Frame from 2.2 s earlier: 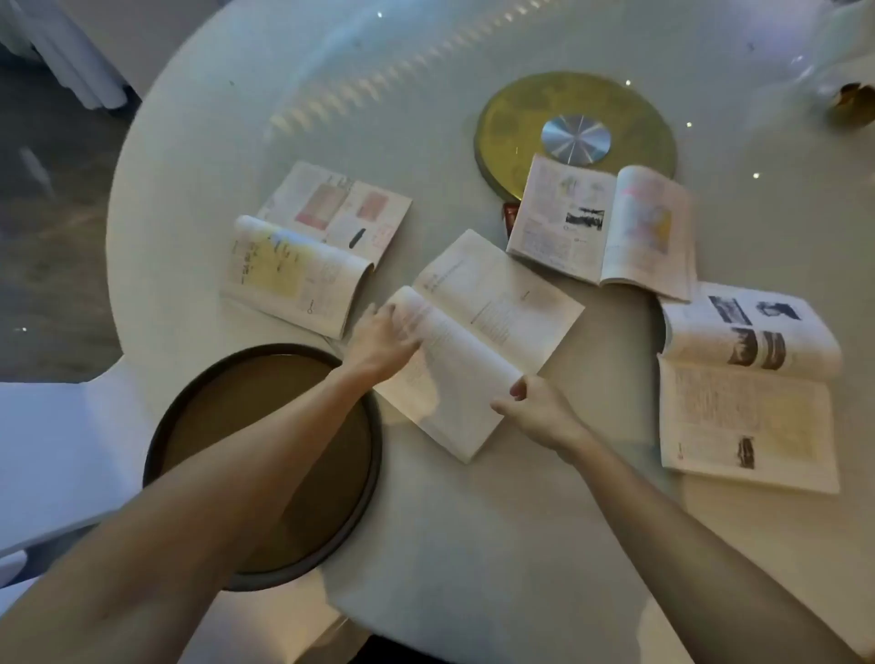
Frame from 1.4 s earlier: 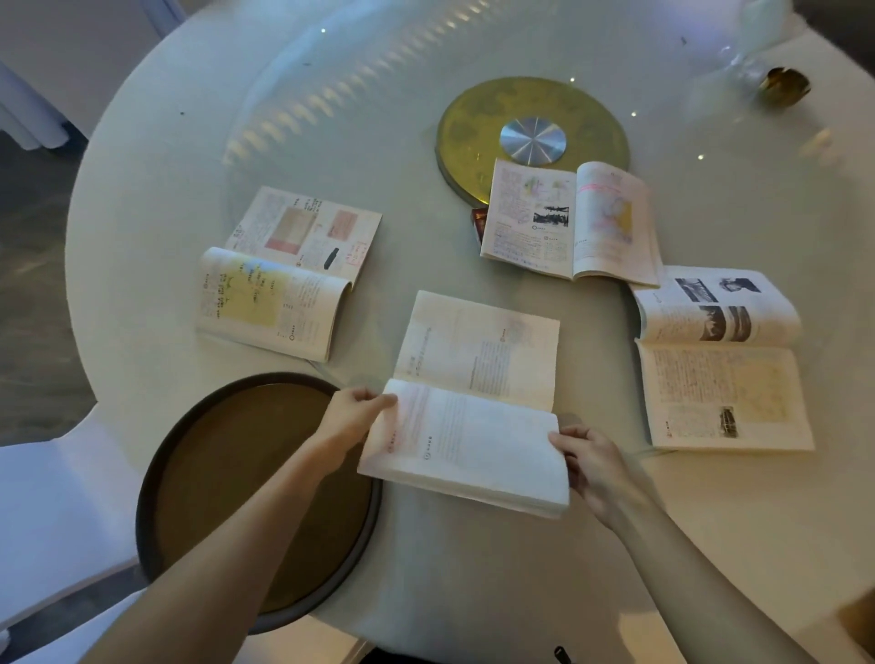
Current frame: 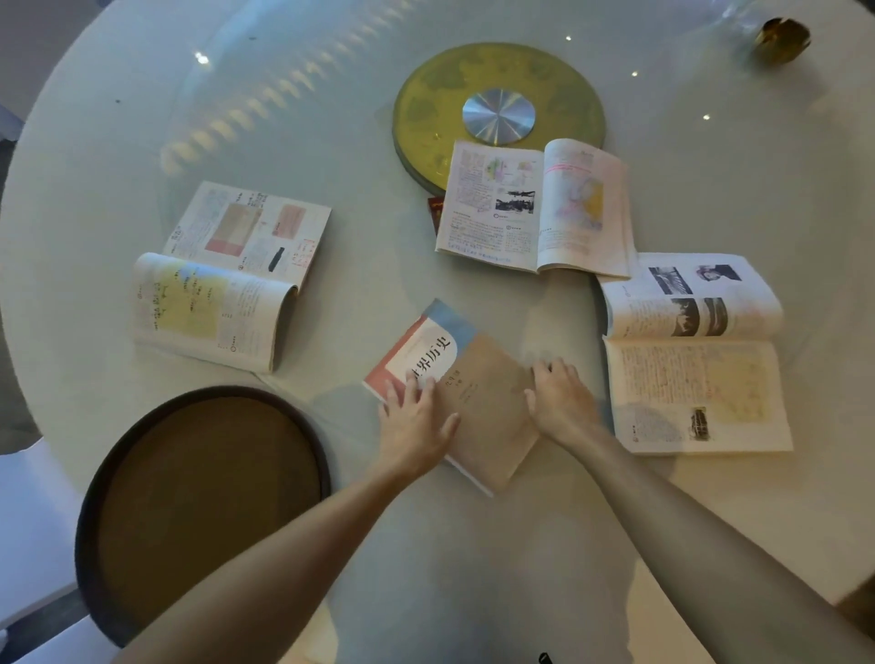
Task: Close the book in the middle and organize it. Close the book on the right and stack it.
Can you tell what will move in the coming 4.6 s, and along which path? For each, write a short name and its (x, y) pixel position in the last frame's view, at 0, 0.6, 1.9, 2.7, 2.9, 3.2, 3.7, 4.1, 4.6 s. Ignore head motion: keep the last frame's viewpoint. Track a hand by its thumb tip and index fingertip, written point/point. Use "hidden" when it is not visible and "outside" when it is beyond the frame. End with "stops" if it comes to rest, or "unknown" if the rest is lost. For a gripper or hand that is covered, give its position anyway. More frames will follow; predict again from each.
Chinese History textbook with golden relief cover: (694, 349) (694, 349) (681, 412) (650, 377) (647, 378) (644, 388) (644, 414) (577, 375) (478, 388)
left hand: (456, 412)/(426, 376) (546, 372)/(536, 345) (612, 421)/(597, 429) (621, 403)/(621, 406) (639, 427)/(632, 427) (618, 404)/(607, 406) (617, 396)/(601, 384) (534, 362)/(521, 353) (430, 391)/(425, 374)
right hand: (528, 387)/(536, 366) (615, 408)/(621, 422) (840, 458)/(835, 451) (741, 354)/(749, 343) (713, 346)/(714, 325) (735, 383)/(742, 380) (717, 460)/(717, 458) (641, 415)/(638, 409) (537, 416)/(538, 406)

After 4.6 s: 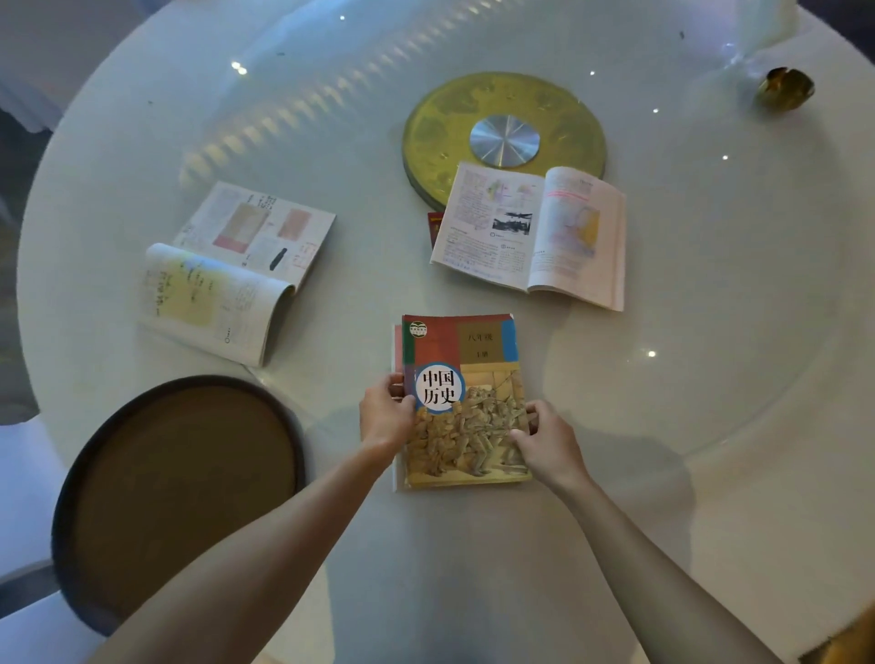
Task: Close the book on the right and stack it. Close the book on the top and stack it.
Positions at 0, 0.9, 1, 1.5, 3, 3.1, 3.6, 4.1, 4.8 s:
Chinese History textbook with golden relief cover: (463, 401) (459, 428) stops
World History textbook with blue ship cover: (533, 235) (533, 235) (535, 230) (537, 229) (554, 322) (552, 321) (506, 362) (449, 386) (459, 396)
left hand: (412, 397)/(409, 381) (461, 260)/(428, 247) (460, 250)/(426, 243) (462, 254)/(454, 253) (544, 307)/(540, 305) (535, 298)/(525, 296) (444, 303)/(453, 310) (426, 329)/(437, 329) (399, 388)/(379, 382)
right hand: (515, 432)/(517, 422) (586, 287)/(594, 298) (595, 277)/(602, 290) (607, 267)/(612, 262) (602, 420)/(595, 373) (605, 391)/(602, 374) (585, 290)/(577, 305) (535, 374)/(542, 355) (522, 430)/(515, 439)

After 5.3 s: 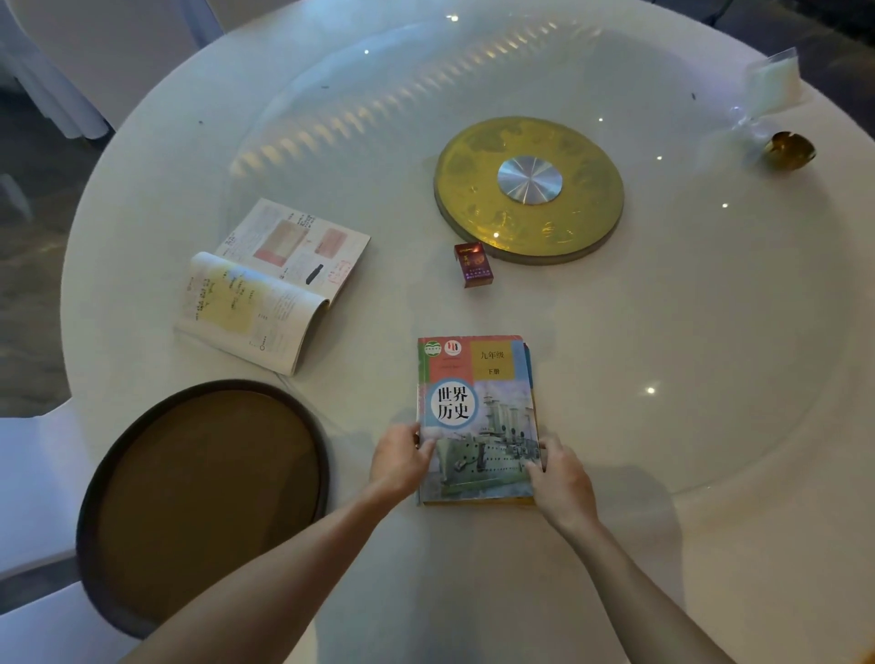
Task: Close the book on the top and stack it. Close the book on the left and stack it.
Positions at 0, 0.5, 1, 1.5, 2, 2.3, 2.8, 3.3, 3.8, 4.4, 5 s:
Chinese History textbook with horse chariot cover: (273, 285) (273, 285) (273, 285) (271, 285) (285, 291) (335, 323) (336, 335) (337, 331) (377, 286) (480, 397) (476, 420)
left hand: (434, 441)/(429, 445) (440, 453)/(435, 442) (306, 348)/(284, 361) (237, 327)/(235, 333) (246, 318)/(245, 323) (288, 302)/(286, 316) (303, 340)/(291, 350) (301, 336)/(297, 335) (331, 284)/(337, 268) (430, 383)/(431, 376) (417, 419)/(430, 419)
right hand: (529, 462)/(535, 456) (523, 455)/(524, 459) (421, 364)/(430, 347) (330, 329)/(302, 285) (322, 324)/(312, 318) (357, 372)/(352, 366) (371, 371)/(380, 382) (373, 343)/(389, 327) (414, 302)/(406, 309) (519, 411)/(517, 413) (527, 429)/(520, 438)

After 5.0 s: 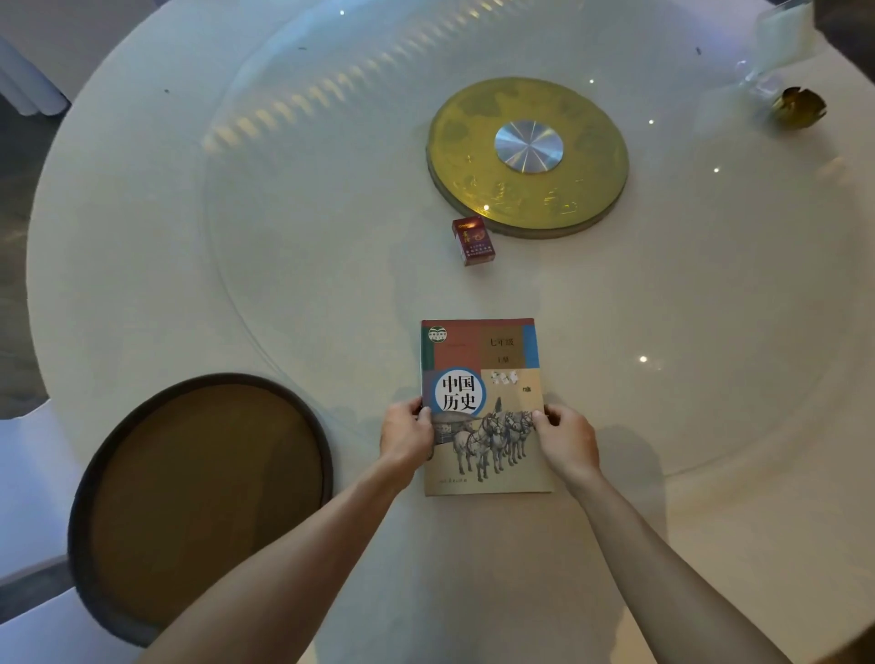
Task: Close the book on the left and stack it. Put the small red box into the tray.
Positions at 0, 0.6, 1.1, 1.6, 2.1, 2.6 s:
Chinese History textbook with horse chariot cover: (484, 405) (501, 387) stops
small red box: (473, 241) (473, 241) (473, 241) (474, 243) (370, 292) (241, 445)
left hand: (423, 407)/(436, 406) (448, 371)/(452, 366) (463, 249)/(449, 245) (468, 246)/(462, 249) (360, 301)/(352, 300) (223, 470)/(214, 469)
right hand: (538, 413)/(530, 422) (554, 403)/(549, 421) (508, 256)/(507, 244) (485, 246)/(483, 248) (377, 306)/(384, 300) (244, 459)/(255, 450)

